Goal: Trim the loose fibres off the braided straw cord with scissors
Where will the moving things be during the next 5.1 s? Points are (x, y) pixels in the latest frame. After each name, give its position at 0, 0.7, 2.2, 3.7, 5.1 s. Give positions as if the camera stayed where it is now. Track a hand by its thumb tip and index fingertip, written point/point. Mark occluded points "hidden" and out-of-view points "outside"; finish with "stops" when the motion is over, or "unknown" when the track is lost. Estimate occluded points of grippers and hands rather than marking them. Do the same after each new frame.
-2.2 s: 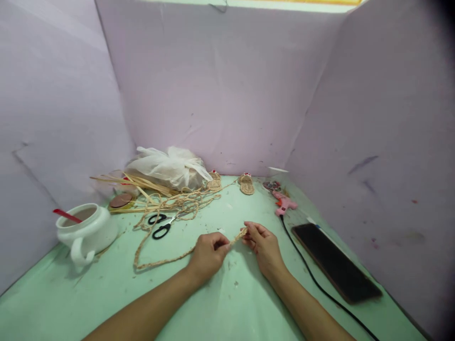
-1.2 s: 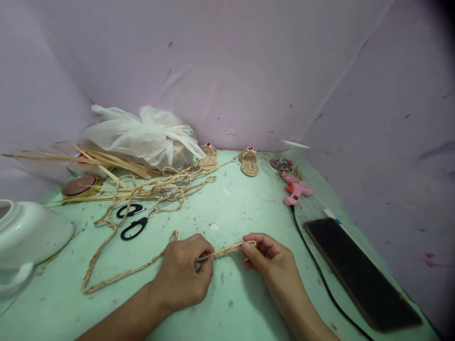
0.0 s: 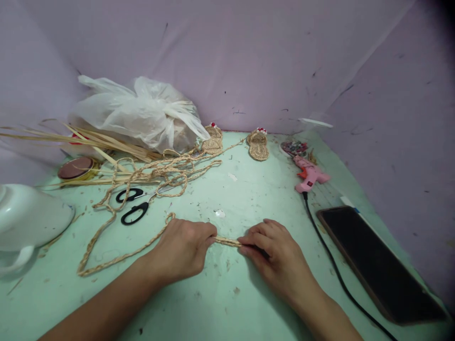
braided straw cord: (225, 242) (225, 244) (234, 250) stops
miniature woven straw sandal: (258, 145) (258, 145) (256, 144) (249, 177) (247, 178)
left hand: (211, 238)/(213, 244) (212, 243)/(211, 248) (216, 243)/(221, 254) stops
right hand: (245, 245)/(239, 243) (239, 253)/(233, 235) (262, 149)/(272, 147) (273, 210)/(255, 194) (273, 210)/(253, 191)

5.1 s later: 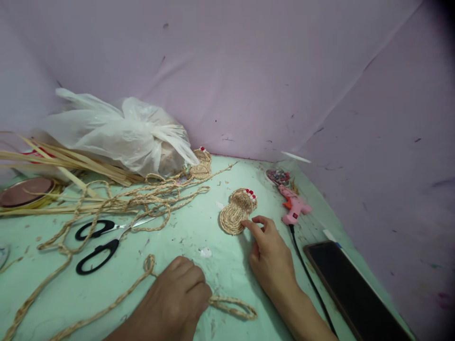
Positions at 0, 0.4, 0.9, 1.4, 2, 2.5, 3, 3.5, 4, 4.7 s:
braided straw cord: (223, 304) (223, 305) (222, 305) (222, 305) (223, 306) (223, 305) (217, 301) (216, 269) (227, 295) (217, 304)
miniature woven straw sandal: (237, 211) (237, 212) (237, 212) (237, 212) (237, 212) (235, 212) (243, 167) (247, 171) stops
left hand: (202, 293)/(203, 311) (201, 294)/(203, 310) (201, 291)/(204, 307) (201, 290)/(203, 308) (203, 290)/(202, 308) (202, 292)/(203, 305) (208, 288)/(203, 299) (195, 277)/(200, 283) (203, 297)/(208, 298) (205, 302)/(208, 308)
right hand: (262, 247)/(242, 224) (262, 246)/(241, 224) (261, 245)/(238, 223) (260, 244)/(238, 223) (260, 244)/(240, 221) (224, 228)/(243, 211) (241, 177)/(246, 169) (241, 306)/(243, 258) (247, 290)/(238, 278) (229, 309)/(219, 296)

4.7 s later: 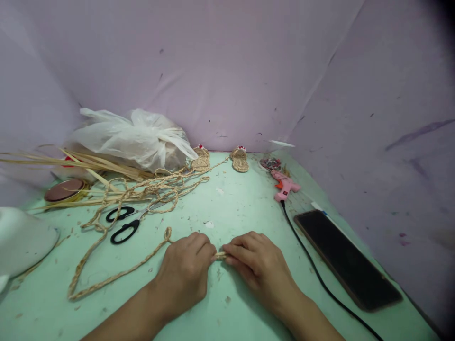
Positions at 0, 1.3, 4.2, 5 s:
braided straw cord: (220, 256) (221, 254) (218, 249) (229, 234)
left hand: (210, 254)/(213, 260) (206, 253)/(208, 258) (203, 248)/(209, 251) (206, 258)/(213, 237)
right hand: (229, 258)/(221, 251) (244, 250)/(236, 255) (288, 199)/(277, 198) (216, 236)/(218, 236)

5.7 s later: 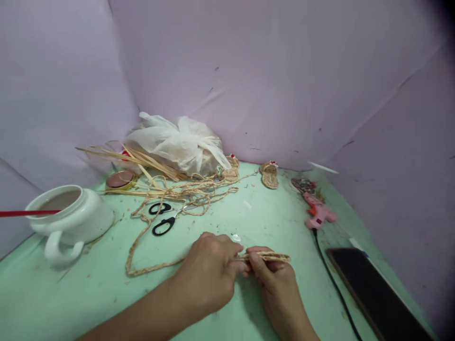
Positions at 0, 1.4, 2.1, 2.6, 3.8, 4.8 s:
braided straw cord: (255, 257) (251, 266) (256, 266) (255, 263) (257, 260) (267, 264)
left hand: (240, 261)/(244, 269) (263, 266)/(243, 274) (261, 271)/(250, 265) (247, 267)/(241, 284) (249, 266)/(244, 282) (195, 222)/(192, 234)
right hand: (251, 251)/(247, 253) (256, 263)/(247, 266) (273, 249)/(263, 250) (281, 247)/(272, 246) (289, 242)/(264, 242) (276, 252)/(263, 251)

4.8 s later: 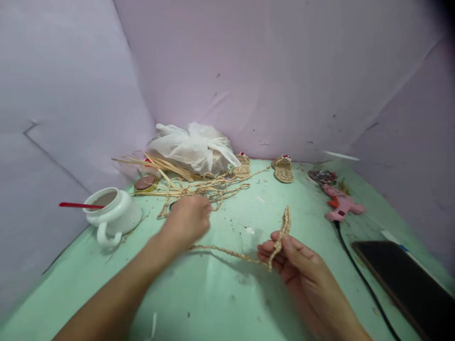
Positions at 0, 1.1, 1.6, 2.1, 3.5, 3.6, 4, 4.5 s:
braided straw cord: (276, 248) (257, 262) (259, 259) (276, 251) (269, 254) (269, 255) (265, 254) (265, 252)
black-handled scissors: (175, 206) (178, 210) (205, 208) (246, 262) (244, 246) (244, 246) (241, 246) (238, 246)
left hand: (208, 213)/(206, 224) (174, 215)/(181, 208) (201, 201)/(205, 202) (233, 250)/(252, 260) (229, 264)/(244, 237) (230, 261)/(243, 235) (222, 259)/(242, 233) (218, 259)/(240, 232)
right hand: (283, 236)/(272, 237) (256, 246)/(250, 256) (260, 243)/(252, 249) (279, 235)/(270, 239) (263, 245)/(259, 253) (263, 246)/(258, 253) (263, 250)/(253, 244) (265, 253)/(254, 249)

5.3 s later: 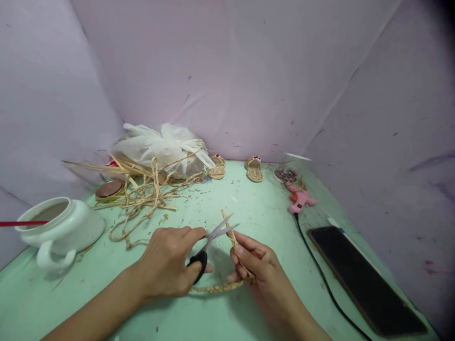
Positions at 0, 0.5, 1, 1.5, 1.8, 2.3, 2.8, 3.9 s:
black-handled scissors: (207, 242) (208, 247) (207, 248) (210, 248) (211, 250) (198, 227) (191, 219) (192, 216)
left hand: (202, 259)/(205, 239) (191, 260)/(211, 235) (186, 259)/(212, 239) (191, 262)/(211, 233) (189, 261)/(214, 242) (183, 245)/(200, 215) (180, 234)/(188, 212) (245, 279)/(237, 271)
right hand: (234, 244)/(225, 231) (232, 250)/(224, 241) (232, 248)/(228, 259) (232, 248)/(226, 238) (233, 249)/(227, 250) (233, 246)/(227, 233) (234, 245)/(226, 239) (245, 236)/(241, 236)

